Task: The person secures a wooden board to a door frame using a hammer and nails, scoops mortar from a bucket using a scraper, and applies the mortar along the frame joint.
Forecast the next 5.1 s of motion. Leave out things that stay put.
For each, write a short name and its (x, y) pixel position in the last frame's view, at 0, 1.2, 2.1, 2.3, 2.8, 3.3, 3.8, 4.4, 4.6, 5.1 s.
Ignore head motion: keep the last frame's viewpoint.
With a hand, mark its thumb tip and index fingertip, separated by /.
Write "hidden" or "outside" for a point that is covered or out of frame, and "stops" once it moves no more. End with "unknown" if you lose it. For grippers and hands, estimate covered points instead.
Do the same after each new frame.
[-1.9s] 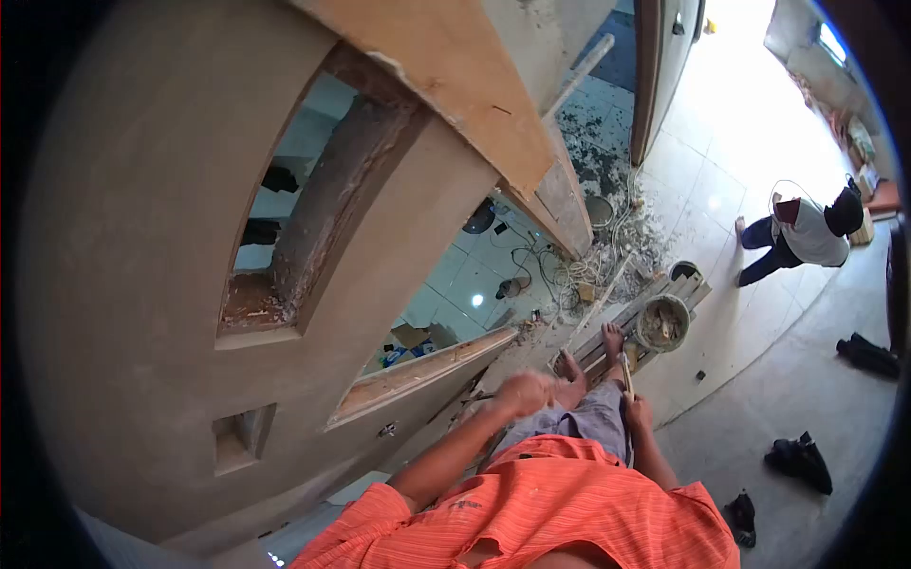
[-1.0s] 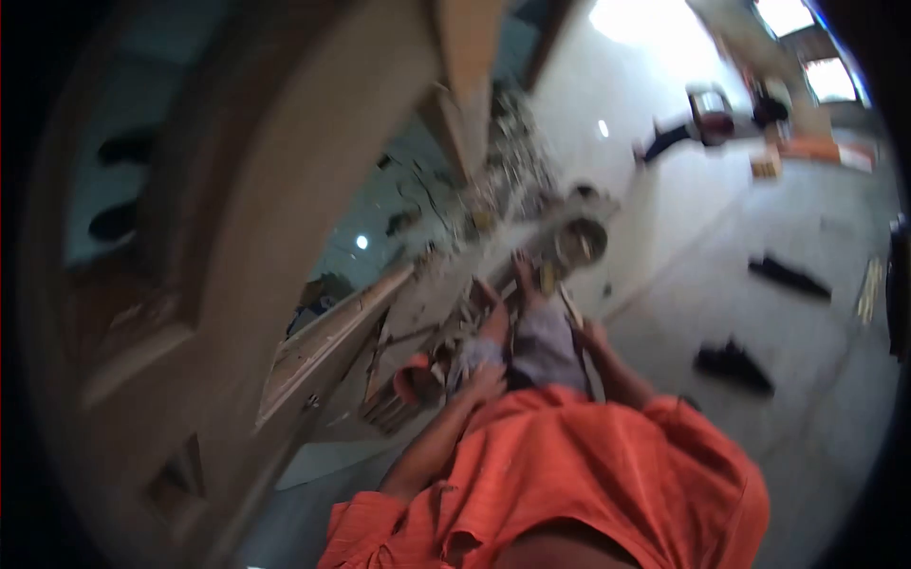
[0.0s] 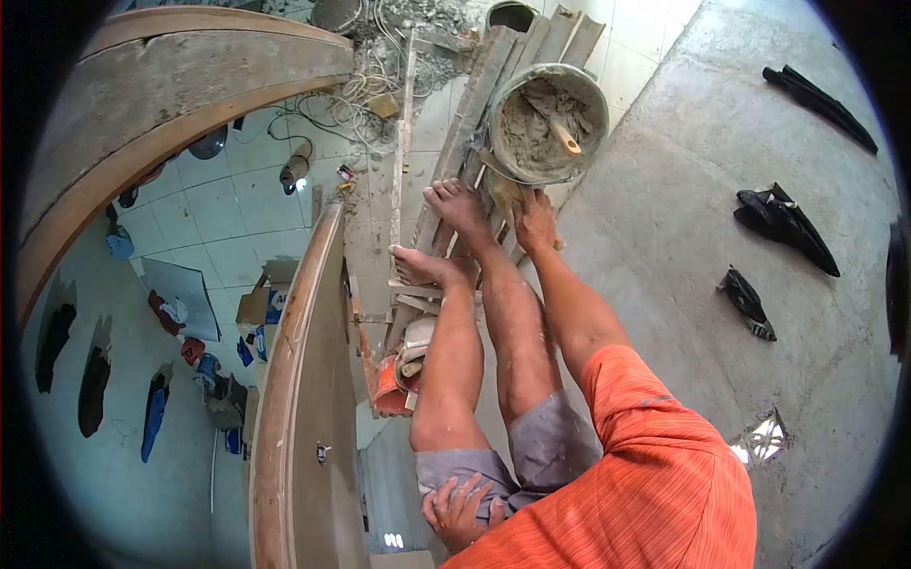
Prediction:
wooden-handled hammer: (530, 215) hidden (574, 182) stops
metal scraper with wooden handle: (559, 131) (559, 131) (575, 123) (567, 111) (548, 105) (575, 110) (548, 108) (556, 121) (552, 108) (561, 128)
left hand: (495, 502)/(487, 491) (486, 503)/(479, 489) (475, 413)/(458, 393) (479, 413)/(463, 391) (483, 411)/(468, 390) (482, 410)/(468, 390) (486, 412)/(471, 390) stops
right hand: (514, 206)/(522, 186) (559, 164)/(571, 147) (579, 122)/(577, 134) (567, 110)/(565, 117) (546, 105)/(550, 104) (574, 112)/(580, 112) (547, 108)/(543, 108) (561, 121)/(555, 125) (552, 108)/(549, 113) (571, 149)/(564, 143)

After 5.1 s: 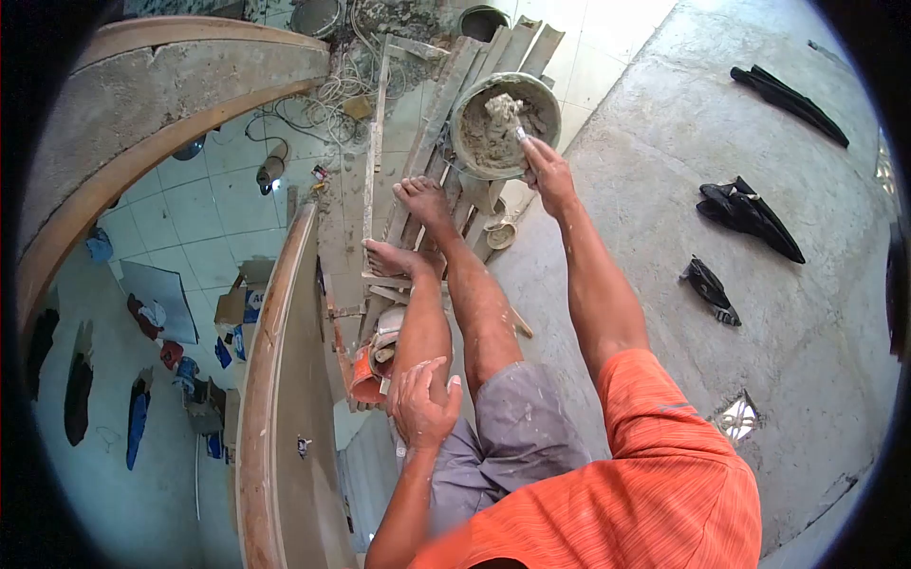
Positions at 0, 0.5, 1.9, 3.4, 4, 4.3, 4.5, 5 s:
left hand: (453, 380)/(441, 363) (378, 511)/(384, 466) unknown

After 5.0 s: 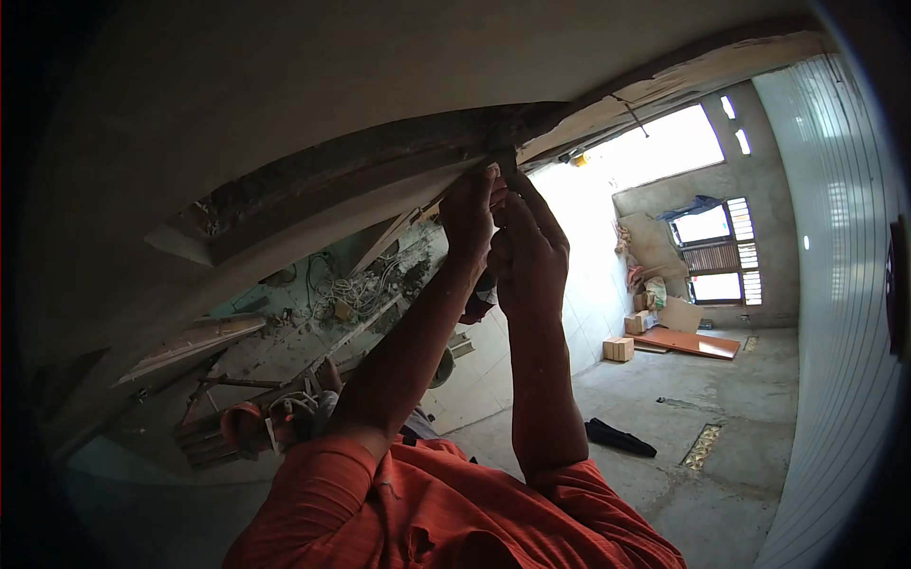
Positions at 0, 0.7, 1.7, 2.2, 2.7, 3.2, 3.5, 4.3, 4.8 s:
metal scraper with wooden handle: (510, 171) (526, 183) (479, 187) (503, 178) (511, 183) (510, 169) (550, 160) (539, 168) (558, 196)
right hand: (515, 203)/(513, 177) (540, 210)/(526, 193) (491, 222)/(485, 206) (508, 208)/(505, 191) (517, 224)/(516, 201) (521, 207)/(522, 184) (549, 205)/(553, 180) (547, 201)/(540, 179) (561, 238)/(563, 213)

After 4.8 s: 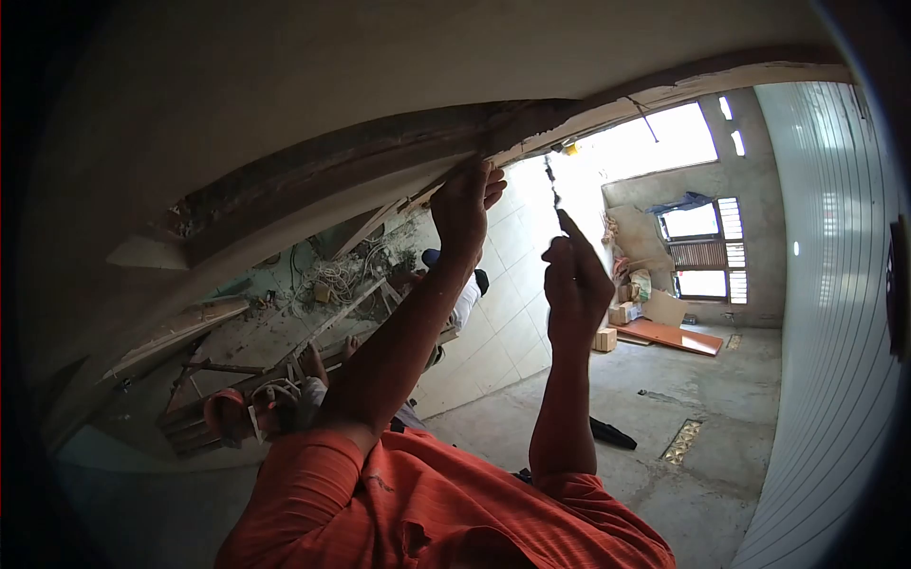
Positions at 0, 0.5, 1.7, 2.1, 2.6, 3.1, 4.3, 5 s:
metal scraper with wooden handle: (555, 196) (546, 177) (561, 188) (574, 190) (504, 164) (494, 173) (503, 171) (502, 172)
right hand: (557, 242)/(559, 215) (557, 216)/(560, 191) (564, 218)/(576, 203) (564, 219)/(579, 206) (504, 211)/(515, 182) (499, 209)/(509, 184) (516, 205)/(517, 180) (516, 209)/(517, 184)

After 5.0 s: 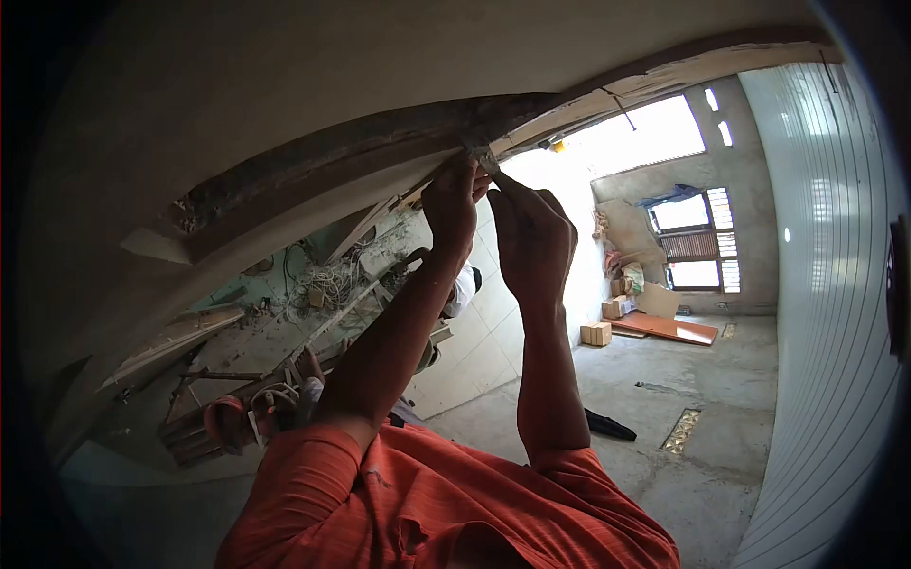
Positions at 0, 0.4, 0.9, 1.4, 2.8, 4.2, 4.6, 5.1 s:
metal scraper with wooden handle: (490, 165) (527, 150) (528, 153) (532, 155) (517, 154) (500, 172) (497, 170) (473, 193)
right hand: (504, 199)/(504, 175) (534, 190)/(539, 164) (536, 189)/(533, 169) (547, 187)/(535, 173) (533, 188)/(521, 170) (513, 203)/(502, 186) (510, 201)/(501, 184) (489, 236)/(489, 212)

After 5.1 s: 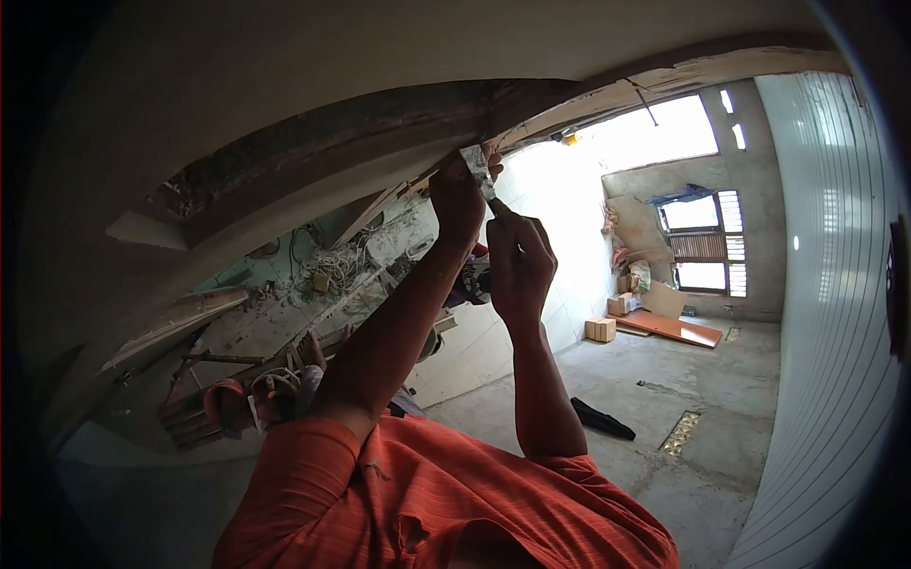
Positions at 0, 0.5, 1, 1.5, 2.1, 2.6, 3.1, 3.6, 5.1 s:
metal scraper with wooden handle: (484, 182) (482, 173) (490, 161) (508, 163) (497, 160) (529, 162) (500, 157) (538, 175) (587, 166)
right hand: (498, 228)/(500, 202) (496, 215)/(496, 191) (503, 201)/(503, 179) (519, 204)/(519, 182) (507, 199)/(511, 180) (541, 207)/(531, 186) (511, 190)/(503, 172) (546, 217)/(537, 196) (582, 221)/(577, 192)

